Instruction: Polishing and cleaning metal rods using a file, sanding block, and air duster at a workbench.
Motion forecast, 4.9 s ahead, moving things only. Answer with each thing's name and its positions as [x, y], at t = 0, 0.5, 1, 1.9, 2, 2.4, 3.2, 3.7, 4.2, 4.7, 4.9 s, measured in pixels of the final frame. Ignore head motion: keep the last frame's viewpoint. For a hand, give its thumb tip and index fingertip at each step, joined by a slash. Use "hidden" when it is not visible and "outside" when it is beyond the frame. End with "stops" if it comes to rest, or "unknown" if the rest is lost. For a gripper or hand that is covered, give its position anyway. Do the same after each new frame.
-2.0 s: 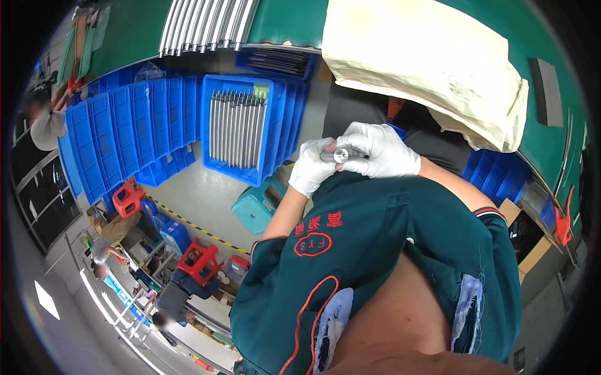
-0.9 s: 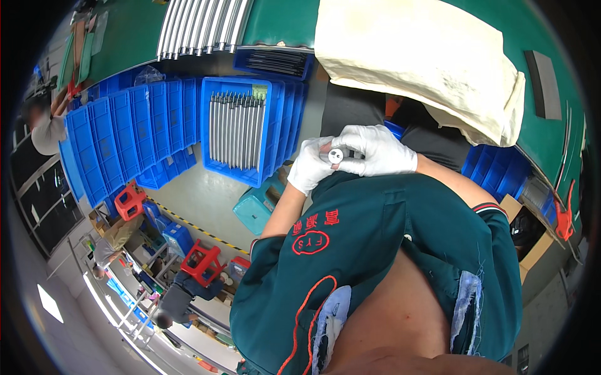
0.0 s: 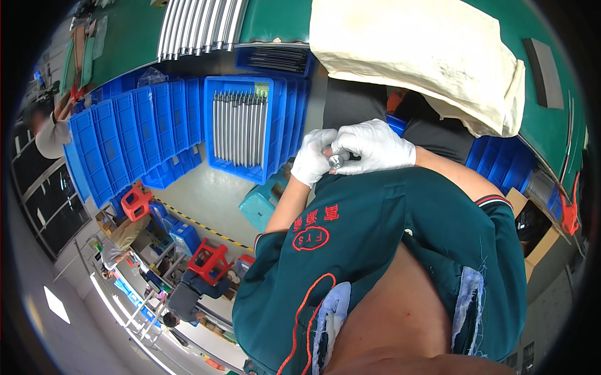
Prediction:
silver metal rod: [335, 159] [338, 156] [346, 158] [397, 101] [398, 99] [397, 99] [401, 98] [409, 102] outside hidden hidden
left hand: [343, 155]/[338, 146] [339, 161]/[335, 148] [354, 166]/[349, 151] [418, 81]/[418, 87] [418, 80]/[417, 86] [417, 81]/[417, 86] [393, 94]/[400, 97] [292, 140]/[327, 149] [146, 35]/[182, 31] unknown
right hand: [337, 170]/[335, 153] [338, 169]/[336, 150] [344, 179]/[339, 150] [404, 135]/[387, 133] [405, 132]/[385, 134] [406, 129]/[382, 136] [404, 116]/[390, 129] [383, 162]/[361, 137] outside outside outside

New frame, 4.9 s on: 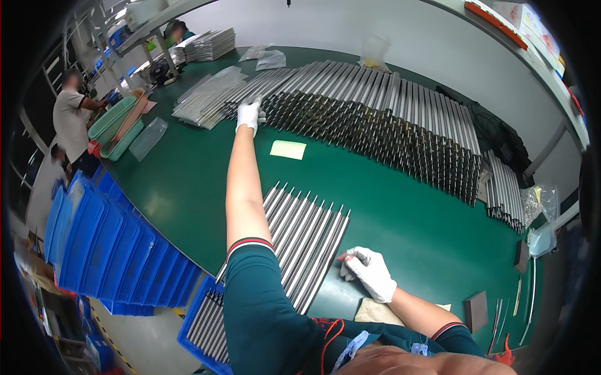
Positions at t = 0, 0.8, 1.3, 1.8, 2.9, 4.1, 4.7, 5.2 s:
silver metal rod: [328, 262] [328, 262] [328, 262] [327, 261] [407, 366] [402, 366] stops
gray sanding block: [476, 311] [476, 311] [476, 311] [476, 311] [476, 311] [476, 311] [478, 301] [424, 333]
left hand: [259, 93]/[262, 100] [266, 100]/[265, 98] [288, 263]/[282, 239] [339, 253]/[330, 246] [419, 366]/[413, 368] [405, 362]/[401, 371] [400, 359]/[400, 369] [401, 358]/[401, 370]
right hand: [345, 256]/[338, 261] [338, 259]/[334, 263] [341, 246]/[334, 251] [405, 368]/[392, 358] outside outside [468, 304]/[483, 283] [412, 339]/[411, 334]

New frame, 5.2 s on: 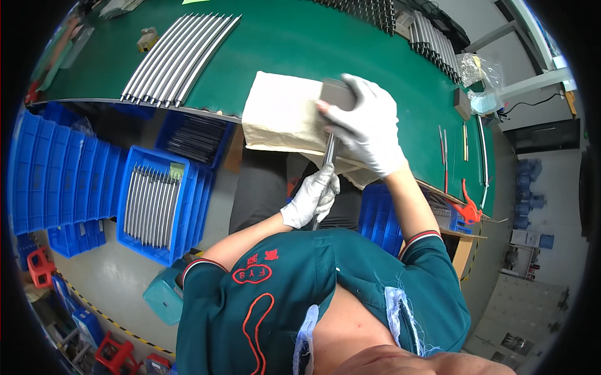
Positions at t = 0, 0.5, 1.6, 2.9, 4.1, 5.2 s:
silver metal rod: [326, 171] [322, 173] [327, 174] [336, 175] stops
gray sanding block: [338, 99] [331, 101] [373, 114] [359, 109] [364, 112] [354, 111]
left hand: [327, 164]/[335, 190] [323, 165]/[333, 190] [319, 158]/[337, 186] [338, 165]/[349, 184] [345, 171]/[344, 184] [350, 169]/[353, 186]
right hand: [332, 126]/[322, 102] [332, 127]/[320, 106] [367, 131]/[363, 115] [351, 129]/[342, 114] [353, 124]/[346, 104] [352, 129]/[339, 114]

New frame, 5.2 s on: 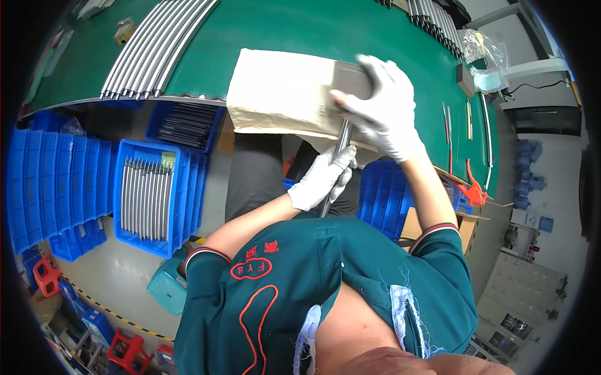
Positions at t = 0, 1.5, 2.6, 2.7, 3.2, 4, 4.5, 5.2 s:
gray sanding block: [351, 86] [398, 102] [338, 86] [317, 86] [374, 92] [388, 97] [373, 92] [419, 110]
left hand: [349, 149]/[353, 167] [357, 149]/[360, 161] [351, 150]/[345, 158] [351, 152]/[344, 158] [355, 152]/[350, 164] [363, 158]/[356, 159] [356, 154]/[349, 164] [356, 151]/[345, 156]
right hand: [349, 105]/[334, 90] [386, 122]/[388, 102] [321, 104]/[347, 60] [313, 104]/[340, 59] [360, 111]/[362, 83] [379, 119]/[376, 101] [364, 114]/[361, 90] [416, 120]/[429, 98]

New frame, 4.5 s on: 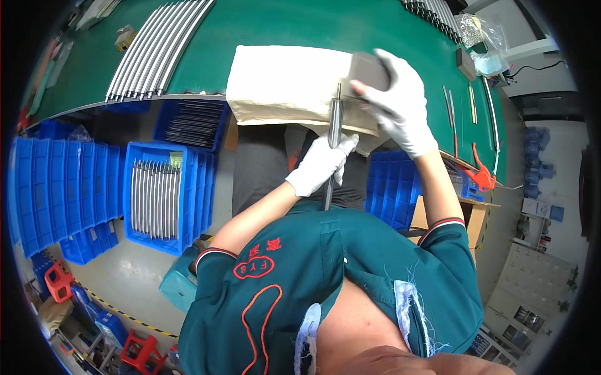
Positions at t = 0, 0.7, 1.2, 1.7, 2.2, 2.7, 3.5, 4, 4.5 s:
gray sanding block: [368, 76] [419, 94] [423, 98] stops
left hand: [357, 140]/[352, 151] [357, 137]/[347, 144] [342, 133]/[339, 141] [343, 130]/[340, 137] [346, 131]/[341, 137] [348, 132]/[342, 139] [350, 134]/[344, 140] [350, 137]/[342, 142] [350, 133]/[343, 148]
right hand: [362, 100]/[355, 75] [417, 104]/[428, 81] [338, 169]/[327, 167] [336, 174]/[317, 173] [336, 172]/[314, 180] unknown

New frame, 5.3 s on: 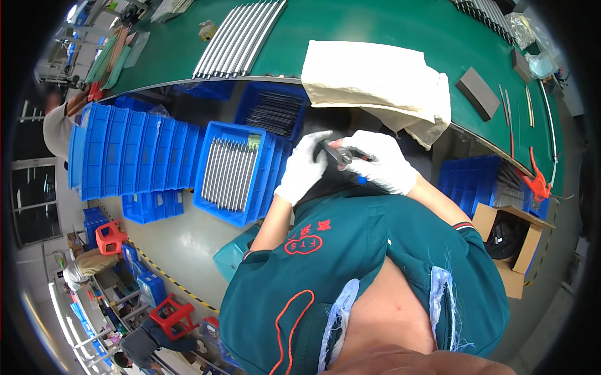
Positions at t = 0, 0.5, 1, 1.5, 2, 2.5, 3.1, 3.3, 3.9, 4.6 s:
silver metal rod: [336, 155] [340, 159] [344, 150] [338, 148] [257, 137] [313, 175] [315, 174] [318, 174] [341, 176] [336, 170]
left hand: [324, 152]/[329, 133] [344, 144]/[355, 126] [361, 140]/[359, 122] [307, 136]/[335, 153] [240, 106]/[254, 128] [319, 183]/[316, 175] [322, 185]/[315, 175] [323, 186]/[316, 177] [338, 180]/[336, 178] [345, 168]/[334, 174]
right hand: [347, 162]/[334, 144] [343, 169]/[339, 157] [346, 159]/[342, 145] [351, 157]/[341, 141] [349, 169]/[336, 152] [321, 180]/[310, 165] [317, 175]/[309, 164] [320, 175]/[312, 164] [343, 184]/[338, 165] [527, 118]/[529, 119]

